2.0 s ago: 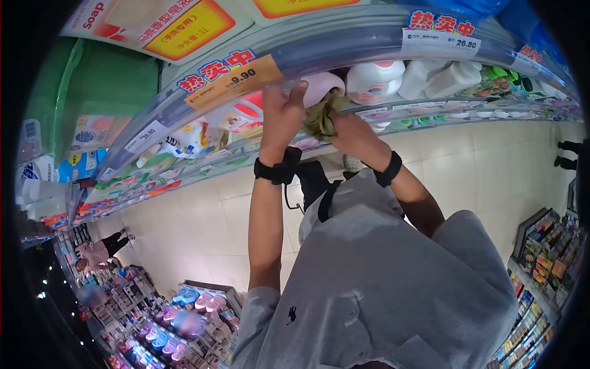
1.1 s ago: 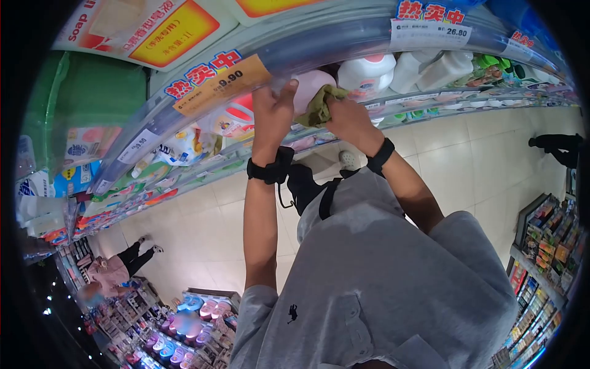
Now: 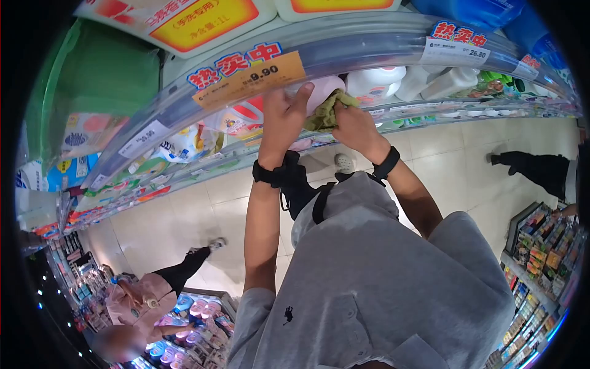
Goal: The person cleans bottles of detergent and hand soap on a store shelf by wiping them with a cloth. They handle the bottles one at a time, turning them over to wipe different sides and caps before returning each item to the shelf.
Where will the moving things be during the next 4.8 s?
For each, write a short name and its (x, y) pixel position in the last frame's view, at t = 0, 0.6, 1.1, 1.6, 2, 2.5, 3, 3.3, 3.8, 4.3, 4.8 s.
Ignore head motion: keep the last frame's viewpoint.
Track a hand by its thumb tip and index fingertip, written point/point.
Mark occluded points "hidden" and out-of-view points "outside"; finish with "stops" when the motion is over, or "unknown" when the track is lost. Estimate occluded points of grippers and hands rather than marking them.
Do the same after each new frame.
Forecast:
green cleaning cloth: (327, 112) (327, 115) (326, 112) (322, 107) (317, 105) (328, 144) (398, 107) (398, 95) (387, 99) (388, 97) (389, 103)
left hand: (308, 85)/(302, 77) (310, 83)/(301, 78) (305, 87)/(306, 78) (306, 83)/(302, 74) (305, 85)/(296, 74) (305, 82)/(300, 79) (373, 95)/(366, 74) (409, 74)/(399, 62) (394, 71)/(388, 66) (404, 71)/(390, 58) (400, 72)/(389, 64)
right hand: (339, 127)/(338, 108) (343, 133)/(340, 112) (341, 126)/(335, 102) (333, 111)/(321, 75) (326, 112)/(317, 75) (334, 148)/(329, 134) (411, 111)/(417, 102) (400, 95)/(400, 90) (389, 116)/(396, 113) (393, 114)/(397, 109) (398, 116)/(400, 109)

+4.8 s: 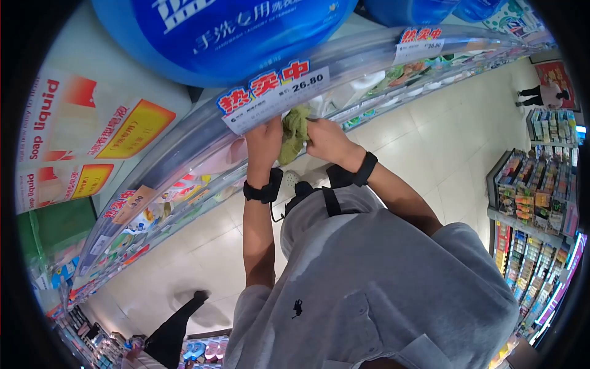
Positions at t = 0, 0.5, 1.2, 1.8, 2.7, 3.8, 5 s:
green cleaning cloth: (294, 132) (294, 128) (295, 129) (298, 132) (369, 122) (338, 147) (411, 176)
white trigger spray bottle: (318, 106) (318, 106) (318, 106) (318, 106) (325, 99) (296, 159) (325, 191)
left hand: (282, 107)/(274, 100) (284, 105)/(270, 94) (282, 107)/(263, 91) (278, 106)/(266, 93) (350, 80)/(325, 70) (333, 166)/(289, 146) (379, 176)/(349, 169)
right hand: (306, 142)/(307, 134) (307, 142)/(309, 131) (308, 137)/(309, 127) (311, 142)/(312, 134) (379, 131)/(364, 123) (331, 168)/(320, 145) (412, 195)/(399, 145)

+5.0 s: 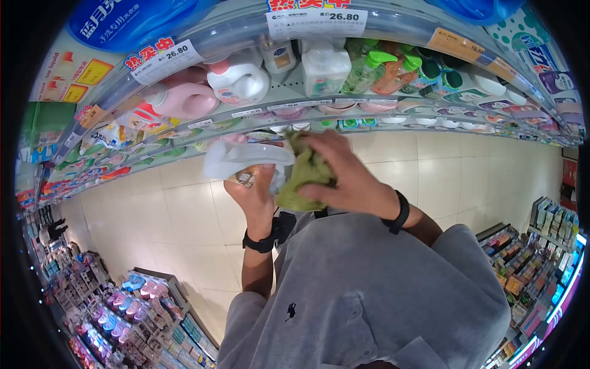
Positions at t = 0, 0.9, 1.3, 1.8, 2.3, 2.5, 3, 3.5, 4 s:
green cleaning cloth: (306, 173) (240, 170) (274, 126) (274, 169) (209, 172) (194, 180) (240, 177) (216, 171) (215, 170)
white trigger spray bottle: (249, 164) (187, 187) (211, 147) (217, 156) (188, 155) (176, 167) (183, 168) (191, 153) (177, 175)
left hand: (270, 159)/(246, 142) (141, 202)/(142, 165) (151, 161)/(162, 123) (155, 175)/(186, 122) (160, 168)/(165, 148) (147, 180)/(166, 149) (138, 167)/(163, 131) (168, 160)/(183, 133) (151, 190)/(173, 145)
right hand: (302, 195)/(303, 135) (241, 171)/(230, 154) (285, 122)/(258, 119) (271, 165)/(266, 144) (179, 210)/(166, 170) (192, 223)/(160, 206) (236, 150)/(220, 156) (211, 180)/(207, 134) (210, 190)/(216, 126)

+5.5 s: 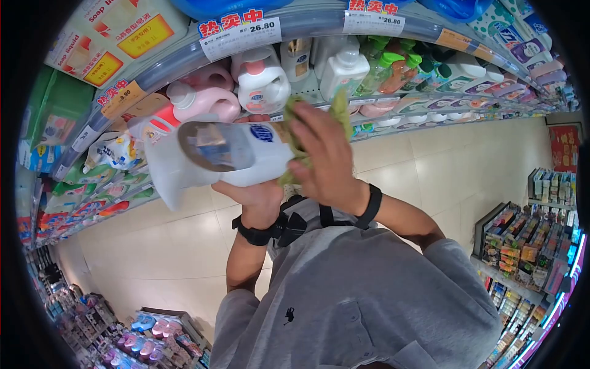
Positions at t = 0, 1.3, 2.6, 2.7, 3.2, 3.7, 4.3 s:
green cleaning cloth: (309, 134) (332, 131) (347, 164) (343, 173) (344, 127) (326, 128) (325, 120)
white trigger spray bottle: (235, 155) (279, 158) (320, 137) (335, 137) (323, 115) (312, 93) (307, 77)
left hand: (208, 162)/(234, 118) (225, 156)/(254, 124) (312, 150)/(314, 116) (314, 144)/(322, 108) (324, 121)/(322, 96) (309, 107)/(294, 87) (311, 103)/(291, 82)
right hand: (289, 160)/(294, 124) (344, 122)/(329, 121) (346, 149)/(341, 129) (339, 153)/(333, 132) (329, 131)/(332, 101) (325, 121)/(328, 91) (322, 113)/(324, 82)

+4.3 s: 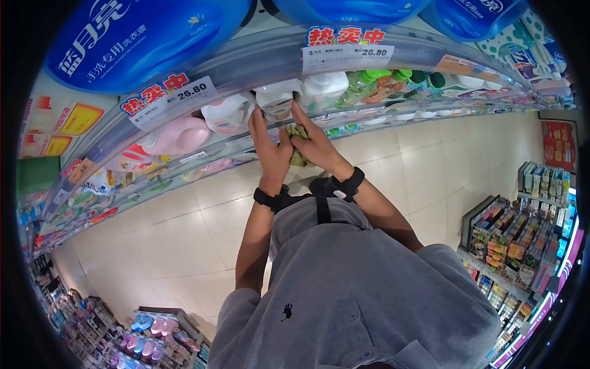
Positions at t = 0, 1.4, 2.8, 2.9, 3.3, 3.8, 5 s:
green cleaning cloth: (298, 146) (293, 130) (282, 124) (282, 125) (281, 130) (282, 130) (337, 134)
left hand: (282, 128)/(259, 106) (239, 119)/(211, 113) (269, 90)/(262, 80) (270, 89)/(265, 77) (275, 92)/(267, 77) (282, 88)/(272, 75) (324, 116)/(300, 86)
right hand: (294, 139)/(296, 102) (292, 122)/(296, 90) (278, 116)/(294, 89) (278, 117)/(296, 85) (275, 121)/(295, 85) (278, 120)/(294, 106) (336, 124)/(346, 95)

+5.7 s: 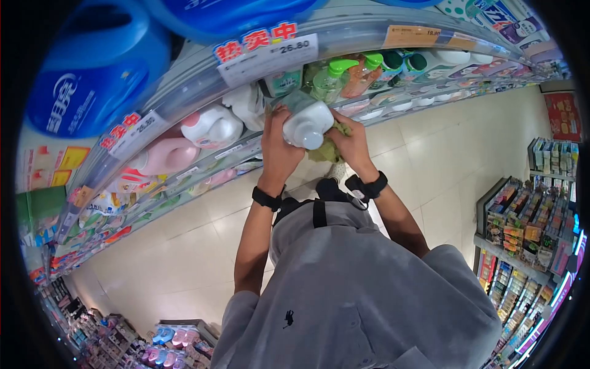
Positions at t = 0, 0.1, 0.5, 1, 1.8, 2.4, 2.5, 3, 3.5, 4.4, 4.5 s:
green cleaning cloth: (329, 146) (328, 150) (276, 175) (222, 233) (263, 220) (266, 209) (274, 199) (303, 156) (262, 210) (319, 194) (330, 184)
square white soap bottle with green label: (305, 120) (306, 125) (252, 170) (214, 222) (201, 224) (193, 231) (193, 230) (233, 241) (251, 215) (285, 205) (300, 187)
left hand: (305, 135)/(290, 111) (306, 141)/(287, 116) (276, 191)/(238, 153) (239, 244)/(202, 198) (225, 259)/(204, 201) (205, 266)/(182, 215) (205, 264)/(175, 212) (272, 242)/(201, 208) (277, 225)/(248, 175) (311, 230)/(271, 177) (321, 212)/(282, 159)
right hand: (326, 130)/(325, 110) (329, 130)/(325, 113) (270, 189)/(284, 131) (231, 240)/(212, 174) (257, 207)/(243, 167) (253, 198)/(237, 178) (268, 179)/(244, 170) (296, 142)/(275, 131) (231, 269)/(211, 251) (339, 202)/(324, 172) (344, 174)/(330, 150)

